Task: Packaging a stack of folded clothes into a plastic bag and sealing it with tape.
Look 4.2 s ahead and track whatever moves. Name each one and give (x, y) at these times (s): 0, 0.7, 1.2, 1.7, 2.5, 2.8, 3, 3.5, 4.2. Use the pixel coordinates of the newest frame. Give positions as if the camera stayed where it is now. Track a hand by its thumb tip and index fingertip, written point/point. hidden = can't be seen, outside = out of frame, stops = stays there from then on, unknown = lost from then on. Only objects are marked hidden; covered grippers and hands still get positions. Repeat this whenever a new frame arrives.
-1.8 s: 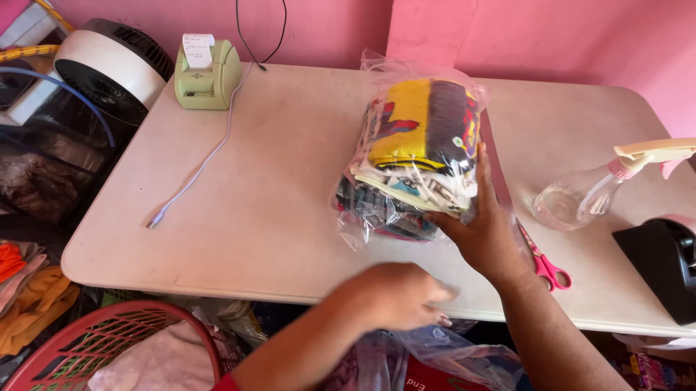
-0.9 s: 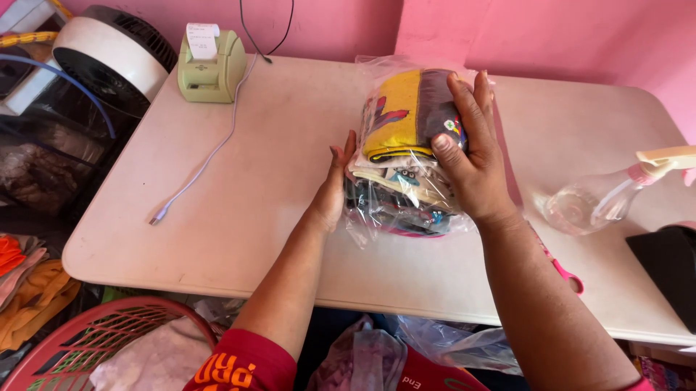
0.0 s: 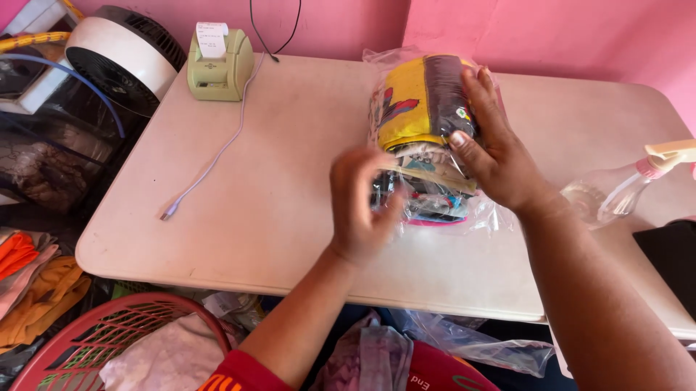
clear plastic bag of folded clothes: (426, 139) (438, 145) (436, 153) (439, 152) (436, 150) (436, 149) (432, 147) (431, 148) (424, 151)
long metal ruler: (525, 213) (525, 213) (525, 213) (525, 213) (525, 213) (525, 213) (525, 213) (525, 213) (503, 211)
left hand: (402, 186)/(386, 155) (418, 196)/(424, 192) (424, 246)/(368, 196) (371, 230)/(380, 202) (331, 232)/(334, 204) (334, 248)/(331, 225) (335, 249)/(329, 224) (335, 263)/(325, 228) (329, 267)/(326, 237)
right hand: (451, 137)/(462, 80) (436, 239)/(442, 201) (422, 294)/(434, 289) (420, 273)/(418, 226) (544, 263)/(558, 267) (541, 279)/(563, 290) (586, 277)/(597, 271) (541, 258)/(557, 263) (509, 259)/(516, 257)

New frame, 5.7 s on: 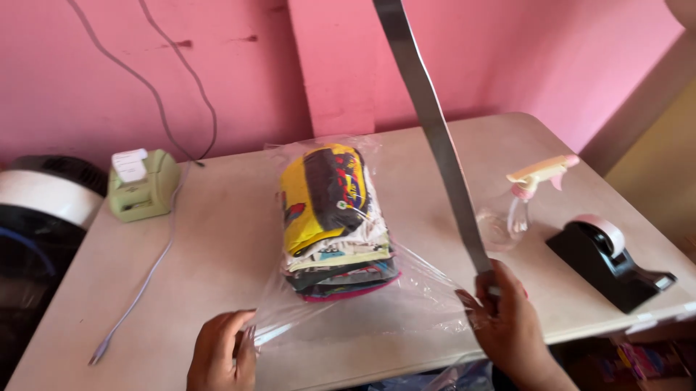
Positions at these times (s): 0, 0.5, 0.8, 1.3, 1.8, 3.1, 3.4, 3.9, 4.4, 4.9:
clear plastic bag of folded clothes: (334, 223) (326, 221) (320, 223) (315, 225) (315, 225) (325, 226) (323, 226) (324, 225) (324, 221) (330, 234)
long metal ruler: (437, 136) (342, 300) (345, 287) (380, 279) (381, 289) (368, 282) (366, 285) (370, 280) (377, 286) (383, 289)
left hand: (247, 335)/(248, 312) (241, 334)/(256, 314) (257, 345)/(255, 313) (236, 335)/(240, 316) (247, 326)/(228, 338) (224, 310)/(235, 302) (226, 317)/(249, 299) (235, 321)/(252, 290) (234, 318)/(249, 306) (236, 332)/(244, 315)
right hand: (466, 301)/(492, 258) (465, 299)/(438, 293) (471, 280)/(429, 279) (455, 288)/(435, 269) (462, 288)/(426, 276) (454, 268)/(458, 257) (460, 268)/(432, 263) (439, 287)/(427, 260) (444, 288)/(428, 267) (463, 285)/(441, 268)

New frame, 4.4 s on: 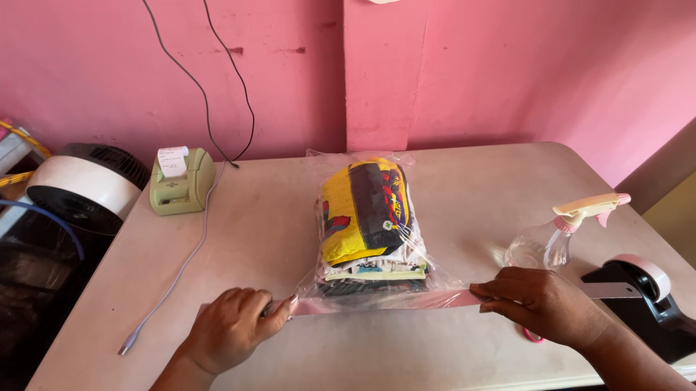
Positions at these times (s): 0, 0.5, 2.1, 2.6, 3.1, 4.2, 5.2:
clear plastic bag of folded clothes: (370, 228) (373, 242) hidden hidden (377, 246) (374, 239) hidden
long metal ruler: (422, 300) (426, 305) hidden hidden (432, 296) (401, 286) hidden
left hand: (274, 314)/(291, 304) (274, 328)/(283, 313) unknown
right hand: (488, 309)/(472, 285) (507, 308)/(483, 288) (695, 307)/(687, 314) outside outside (433, 287)/(444, 287) (657, 327)/outside

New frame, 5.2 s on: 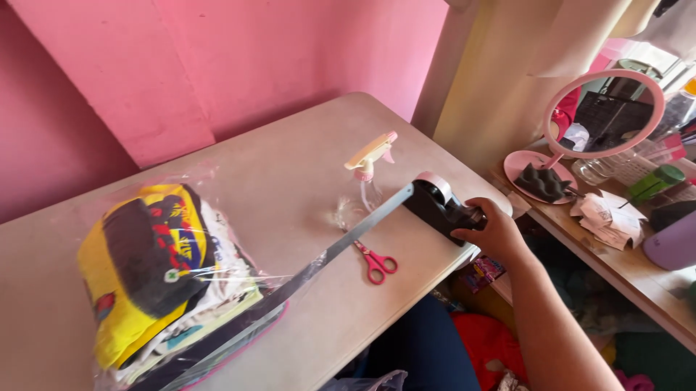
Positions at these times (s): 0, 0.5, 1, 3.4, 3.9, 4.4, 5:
clear plastic bag of folded clothes: hidden hidden hidden hidden hidden (186, 287) (156, 293)
long metal ruler: hidden hidden hidden hidden hidden (265, 316) (233, 326)
right hand: (456, 231)/(473, 204) (485, 209)/(479, 216) (496, 227)/(492, 238) (481, 210)/(480, 217) (490, 227)/(489, 242) (439, 286)/(449, 304) outside/(172, 385)

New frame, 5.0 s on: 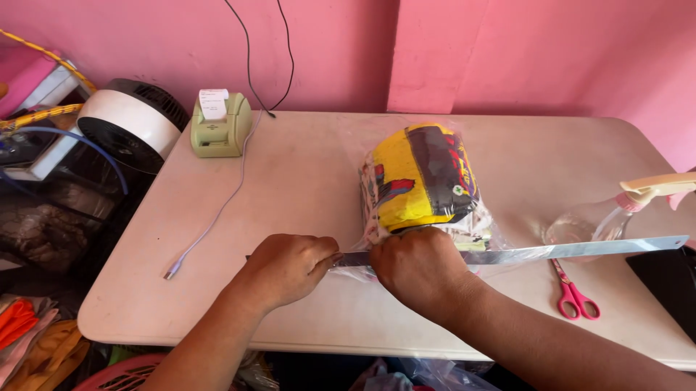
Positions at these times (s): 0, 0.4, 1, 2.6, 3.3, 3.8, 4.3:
clear plastic bag of folded clothes: (424, 198) (416, 201) (425, 204) (426, 208) (424, 207) (417, 209) (412, 209)
long metal ruler: (468, 257) (454, 258) (480, 267) (502, 269) hidden hidden hidden
left hand: (336, 259)/(332, 259) (333, 261)/(328, 261) (342, 269)/(325, 261) (341, 275)/(330, 269) (327, 266)/(326, 263) (327, 255)/(323, 255) (304, 237)/(300, 221)
right hand: (390, 271)/(398, 270) (428, 208)/(466, 215) (552, 283)/(559, 257) (569, 278)/(574, 259) unknown

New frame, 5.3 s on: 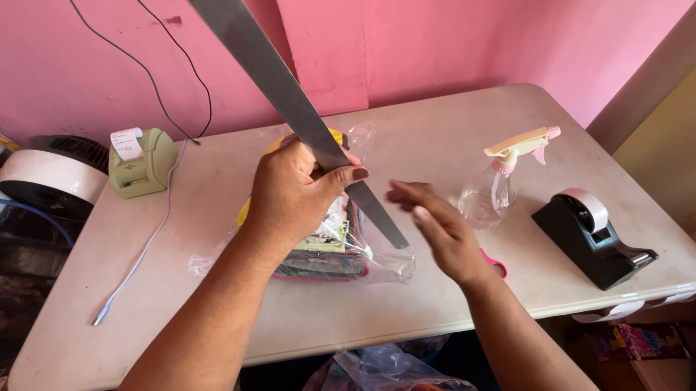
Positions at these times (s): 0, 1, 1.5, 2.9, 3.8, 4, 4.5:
long metal ruler: (294, 109) (307, 124) (311, 126) (305, 118) (263, 154) stops
left hand: (363, 170)/(347, 157) (368, 211)/(358, 205) (370, 210)/(366, 206) (351, 190)/(337, 158) (297, 173)/(281, 149) stops
right hand: (404, 220)/(389, 197) (386, 259)/(397, 247) (387, 261)/(378, 255) (366, 277)/(371, 245) (639, 252)/(640, 251) (624, 248)/(619, 254) (678, 281)/(671, 286)

